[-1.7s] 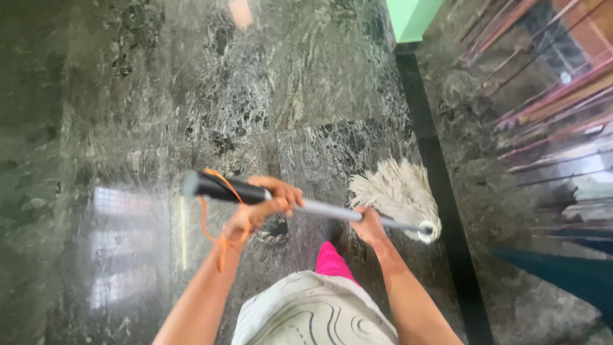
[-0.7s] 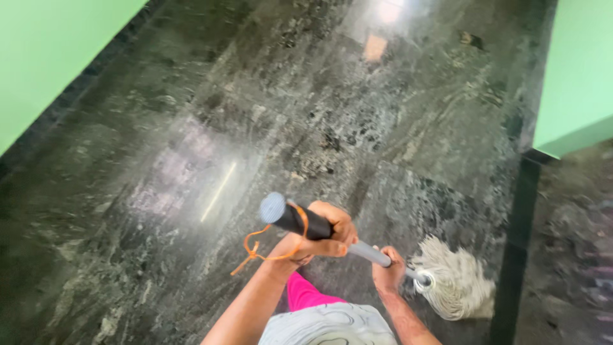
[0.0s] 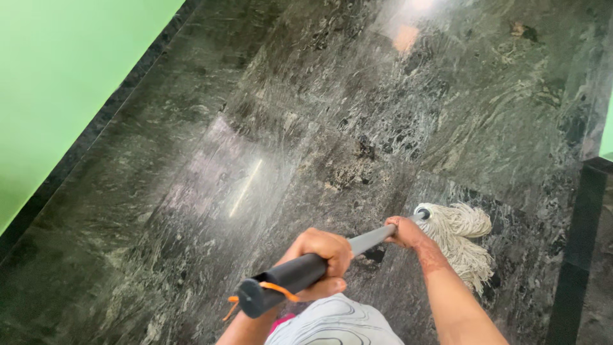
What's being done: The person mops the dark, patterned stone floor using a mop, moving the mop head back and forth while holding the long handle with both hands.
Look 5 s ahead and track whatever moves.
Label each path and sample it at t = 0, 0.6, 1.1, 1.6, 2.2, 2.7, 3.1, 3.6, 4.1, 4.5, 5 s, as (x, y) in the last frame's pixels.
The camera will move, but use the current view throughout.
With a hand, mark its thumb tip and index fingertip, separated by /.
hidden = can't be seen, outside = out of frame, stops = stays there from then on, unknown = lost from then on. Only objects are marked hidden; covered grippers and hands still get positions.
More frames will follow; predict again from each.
string mop with long grey handle: (374, 238) (329, 258) (297, 285) (275, 231) (249, 175) (231, 183) (205, 183) (190, 127) (169, 79) (164, 70) (167, 92)
left hand: (345, 285)/(321, 273) (261, 271)/(246, 256) (212, 305)/(203, 290) (179, 250)/(165, 235) (123, 185)/(117, 167) (72, 172)/(106, 162) (47, 140)/(87, 147) (18, 78)/(58, 90) (29, 31)/(30, 32) outside/(37, 1) (42, 9)/(47, 21)
right hand: (383, 239)/(385, 230) (344, 269)/(357, 269) (326, 287)/(337, 275) (311, 227)/(317, 214) (294, 182)/(304, 184) (277, 199)/(283, 200) (250, 208)/(258, 209) (247, 157)/(251, 156) (221, 110)/(225, 109) (217, 111)/(224, 112) (216, 132)/(221, 135)

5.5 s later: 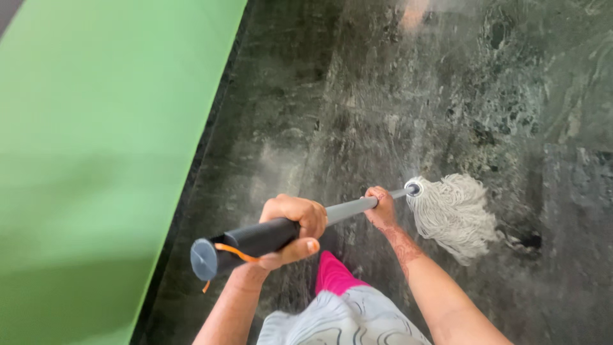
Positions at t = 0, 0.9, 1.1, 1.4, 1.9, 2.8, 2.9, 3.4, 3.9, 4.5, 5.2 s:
string mop with long grey handle: (351, 208) (319, 201) (312, 223) (303, 245) (275, 193) (258, 166) (252, 172) (251, 198) (248, 163) (196, 152) (139, 156)
left hand: (322, 244)/(296, 240) (262, 218)/(243, 220) (250, 242)/(233, 241) (225, 260)/(212, 259) (184, 185)/(175, 185) (162, 148)/(148, 150) (149, 154)/(135, 155) (140, 195)/(125, 194) (143, 148)/(121, 143) (40, 109)/(21, 116) outside
right hand: (361, 200)/(369, 202) (341, 206)/(348, 206) (338, 222)/(346, 222) (328, 247)/(338, 249) (309, 204)/(312, 208) (303, 181)/(300, 178) (299, 188)/(295, 185) (300, 209)/(298, 206) (288, 178)/(289, 173) (249, 170)/(255, 168) (204, 182)/(209, 177)

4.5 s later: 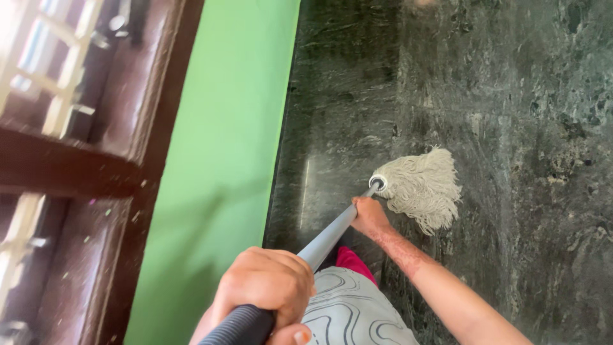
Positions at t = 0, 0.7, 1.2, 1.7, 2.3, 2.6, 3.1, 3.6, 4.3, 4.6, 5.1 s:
string mop with long grey handle: (335, 231) (280, 244) (258, 191) (207, 261) (209, 290) (229, 337) outside outside outside outside outside
left hand: (315, 333)/(270, 320) (198, 329)/(161, 322) (178, 268)/(177, 267) (65, 321)/(75, 319) outside outside outside outside outside outside outside
right hand: (350, 212)/(355, 209) (307, 231)/(310, 225) (279, 179)/(286, 177) (246, 250)/(244, 241) (250, 271)/(251, 262) (274, 295)/(273, 284) (320, 281)/(320, 278) (286, 332)/(282, 327) outside (312, 341)/(310, 338) (339, 294)/(334, 289)

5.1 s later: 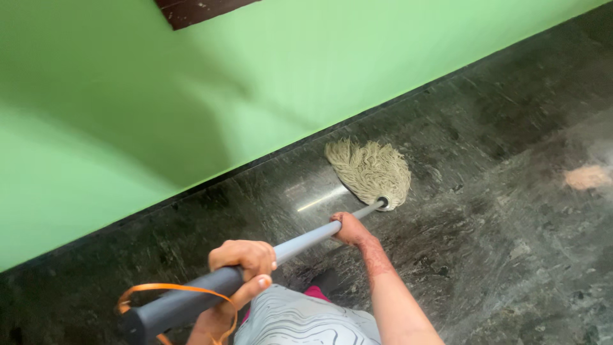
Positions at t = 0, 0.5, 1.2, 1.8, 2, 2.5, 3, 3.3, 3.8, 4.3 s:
string mop with long grey handle: (312, 238) (304, 237) (230, 271) (279, 300) (305, 308) (317, 320) outside outside outside outside
left hand: (273, 281)/(246, 281) (249, 290)/(222, 275) outside/(94, 325) outside outside outside outside outside outside outside
right hand: (332, 234)/(332, 228) (328, 232)/(326, 230) (267, 263)/(270, 257) (300, 280)/(303, 276) (320, 284)/(324, 280) (322, 288)/(326, 281) (290, 326)/(298, 322) outside outside outside

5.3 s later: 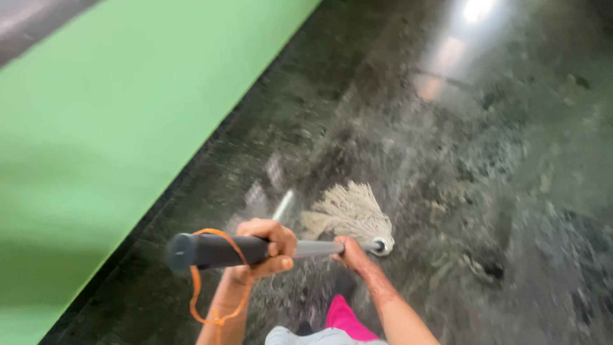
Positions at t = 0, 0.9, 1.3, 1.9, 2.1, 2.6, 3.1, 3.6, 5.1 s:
string mop with long grey handle: (319, 248) (358, 267) (394, 268) (382, 271) (381, 293) outside outside outside outside
left hand: (292, 258)/(267, 251) (343, 288)/(320, 285) (379, 307)/(362, 316) (386, 290)/(360, 282) (381, 324)/(356, 304) outside outside outside outside
right hand: (332, 254)/(338, 249) (363, 272)/(366, 266) (401, 261)/(399, 257) (387, 278)/(387, 267) (381, 298)/(384, 287) (392, 342)/(395, 341) (440, 339)/(440, 332) (461, 334)/(455, 323) outside

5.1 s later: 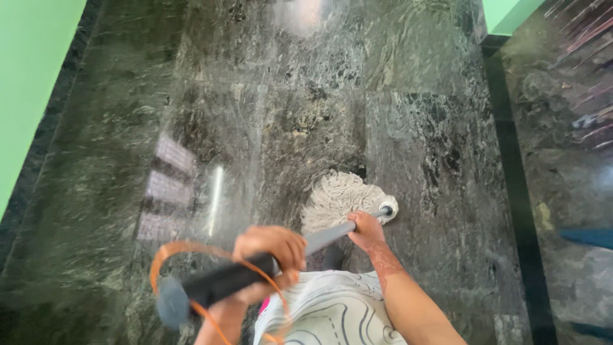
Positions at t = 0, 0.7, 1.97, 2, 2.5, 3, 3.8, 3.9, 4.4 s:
string mop with long grey handle: (330, 235) (338, 230) (396, 253) (399, 255) (434, 293) (468, 318) outside outside outside
left hand: (299, 278)/(285, 274) (298, 250)/(288, 258) (408, 292)/(378, 282) (414, 302)/(383, 291) outside outside outside outside outside
right hand: (349, 225)/(348, 220) (361, 230)/(357, 226) (399, 245)/(404, 246) (402, 245)/(406, 245) (428, 268)/(430, 264) (449, 308)/(453, 301) outside outside (573, 303)/(580, 305)

